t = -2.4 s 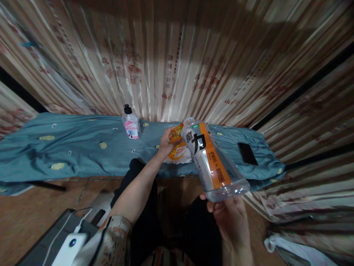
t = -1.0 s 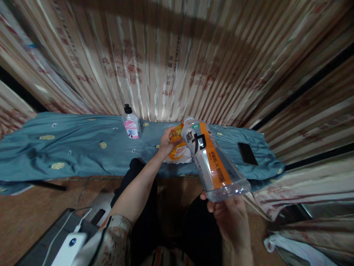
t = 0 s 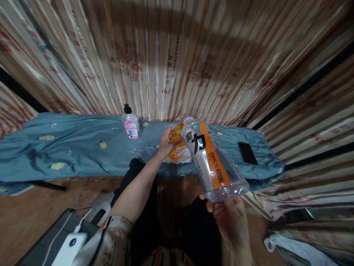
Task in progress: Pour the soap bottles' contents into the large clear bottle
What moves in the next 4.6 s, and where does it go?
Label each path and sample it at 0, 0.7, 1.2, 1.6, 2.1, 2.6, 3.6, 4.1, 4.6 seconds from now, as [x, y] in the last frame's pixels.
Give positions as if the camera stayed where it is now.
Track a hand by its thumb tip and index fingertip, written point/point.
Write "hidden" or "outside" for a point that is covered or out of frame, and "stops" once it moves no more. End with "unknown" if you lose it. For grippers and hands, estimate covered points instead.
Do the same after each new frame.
large clear bottle with orange label: [212, 160] [212, 160] [212, 161] [212, 161] [212, 160] [212, 160] [212, 158] [212, 158] [212, 153]
left hand: [183, 139]/[177, 129] [182, 139]/[177, 130] [182, 139]/[177, 129] [182, 140]/[177, 129] [182, 137]/[178, 129] [175, 131]/[177, 129] [176, 133]/[176, 129] [179, 134]/[175, 127] [171, 142]/[169, 121]
right hand: [224, 190]/[218, 189] [225, 191]/[220, 188] [224, 191]/[220, 186] [223, 189]/[219, 186] [222, 190]/[218, 188] [223, 185]/[216, 180] [219, 181]/[216, 186] [215, 188]/[210, 172] [221, 184]/[208, 168]

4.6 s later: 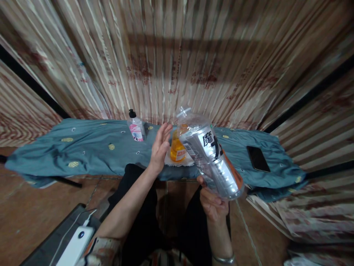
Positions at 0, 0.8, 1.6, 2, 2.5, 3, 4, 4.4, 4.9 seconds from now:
large clear bottle with orange label: [209, 155] [161, 147] [146, 138] [146, 140] stops
orange pump head with tube: hidden [201, 140] [201, 140] [201, 140] [201, 140] [201, 140] [200, 140] [200, 139] [213, 141]
left hand: [167, 144]/[168, 124] [170, 161]/[158, 147] [155, 143]/[144, 134] [155, 145]/[145, 136] [152, 146]/[145, 138] [138, 155]/[128, 146] [186, 152]/[174, 132] [186, 152]/[180, 137] [186, 152]/[179, 137]
right hand: [219, 188]/[207, 172] [170, 173]/[165, 174] [184, 184]/[180, 181] [183, 186]/[180, 183] [185, 189]/[182, 186] [197, 188]/[193, 184] [198, 144]/[199, 138] [196, 145]/[197, 139] unknown

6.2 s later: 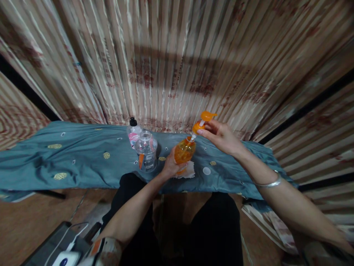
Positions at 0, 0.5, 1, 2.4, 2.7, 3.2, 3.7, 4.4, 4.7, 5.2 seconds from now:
orange pump head with tube: [201, 124] [194, 132] stops
right hand: [195, 131]/[194, 129] [188, 140]/[188, 138] [189, 141]/[187, 138] [187, 142]/[185, 141] [187, 143]/[185, 140] [185, 146]/[186, 138] [186, 145]/[185, 136] [185, 143]/[187, 135] [186, 143]/[186, 138] [185, 143]/[187, 139]

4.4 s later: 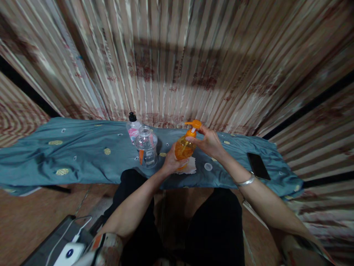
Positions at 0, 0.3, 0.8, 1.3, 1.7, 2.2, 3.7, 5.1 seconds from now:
right hand: [186, 138]/[188, 130] [186, 138]/[187, 133] [186, 138]/[188, 134] [184, 138]/[188, 134] [185, 138]/[187, 135] [184, 138]/[188, 132] [183, 137]/[185, 130] [197, 164]/[196, 161]

